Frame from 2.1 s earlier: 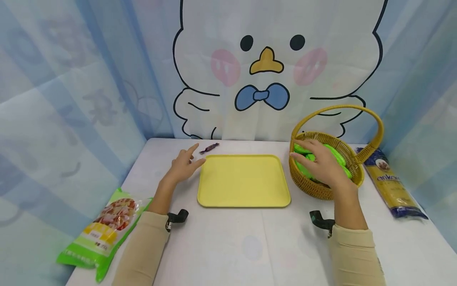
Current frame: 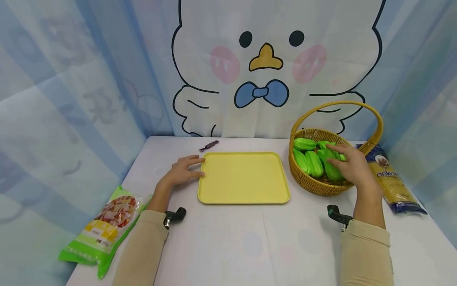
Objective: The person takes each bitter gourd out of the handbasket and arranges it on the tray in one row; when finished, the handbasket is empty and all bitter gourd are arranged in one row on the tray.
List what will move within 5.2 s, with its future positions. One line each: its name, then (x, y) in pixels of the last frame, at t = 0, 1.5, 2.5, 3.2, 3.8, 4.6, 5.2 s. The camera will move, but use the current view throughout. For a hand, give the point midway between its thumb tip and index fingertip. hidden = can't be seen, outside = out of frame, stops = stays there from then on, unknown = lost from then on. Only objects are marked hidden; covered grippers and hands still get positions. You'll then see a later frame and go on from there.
green bitter gourd: (331, 164) (277, 150) (238, 167) (226, 171) (219, 172) (213, 172) (212, 172)
right hand: (326, 150) (278, 143) (237, 166) (223, 166) (217, 170) (212, 170) (211, 170)

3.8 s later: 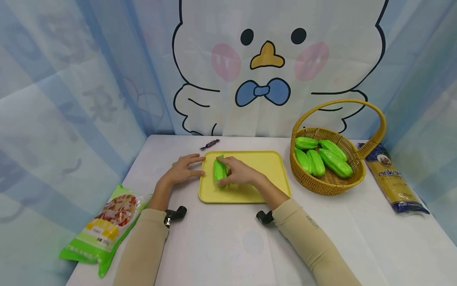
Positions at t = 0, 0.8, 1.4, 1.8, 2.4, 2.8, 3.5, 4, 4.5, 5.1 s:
right hand: (218, 169) (213, 169) (212, 169) (213, 169) (225, 157) (241, 151) (265, 145) (290, 144) (302, 145) (303, 150)

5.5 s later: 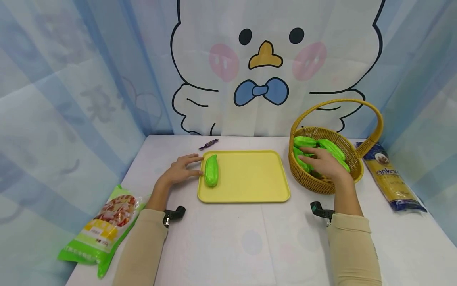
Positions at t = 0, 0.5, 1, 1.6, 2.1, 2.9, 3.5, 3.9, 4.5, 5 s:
green bitter gourd: (301, 160) (301, 160) (301, 160) (301, 160) (301, 158) (302, 155) (303, 151) (309, 146) (310, 151) (285, 155)
right hand: (299, 152) (299, 156) (301, 155) (299, 157) (302, 155) (302, 153) (306, 149) (314, 143) (316, 153) (289, 156)

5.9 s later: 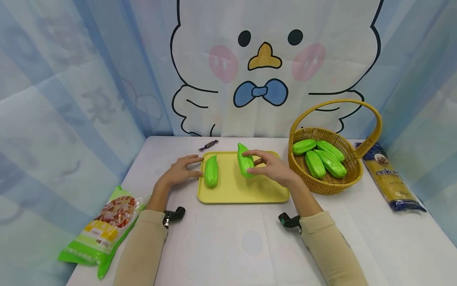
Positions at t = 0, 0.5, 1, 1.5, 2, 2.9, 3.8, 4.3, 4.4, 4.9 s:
green bitter gourd: (246, 161) (232, 163) (230, 169) (226, 171) stops
right hand: (245, 163) (230, 166) (228, 170) (226, 171) (225, 170) (224, 170) (251, 156) (275, 144) (278, 143) (293, 141)

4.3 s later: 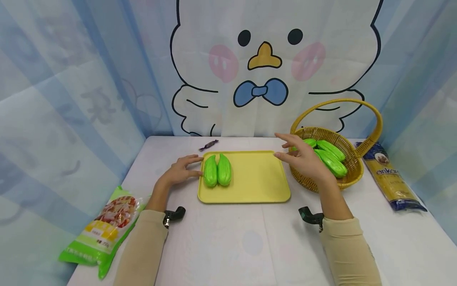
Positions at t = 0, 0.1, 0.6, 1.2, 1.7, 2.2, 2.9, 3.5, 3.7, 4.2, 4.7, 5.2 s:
green bitter gourd: (315, 164) (315, 164) (315, 164) (315, 164) (315, 164) (315, 164) (315, 164) (314, 164) (314, 163) (316, 157) (319, 148) (315, 146)
right hand: (275, 144) (279, 143) (293, 141) (309, 141) (311, 148) (309, 155) (309, 159) (308, 161) (308, 160) (310, 153) (315, 143) (312, 141)

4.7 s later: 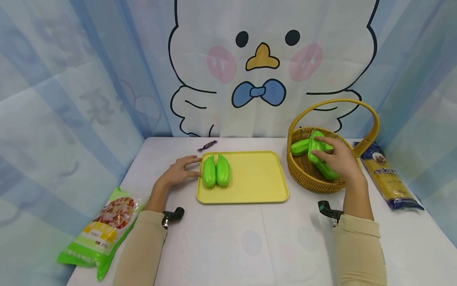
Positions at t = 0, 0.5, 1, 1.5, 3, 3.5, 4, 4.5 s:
green bitter gourd: (316, 148) (313, 146) (305, 148) (293, 146) (252, 154) (243, 164) (240, 166) (240, 167)
right hand: (313, 143) (310, 141) (302, 145) (293, 145) (251, 156) (241, 163) (239, 164) (238, 167)

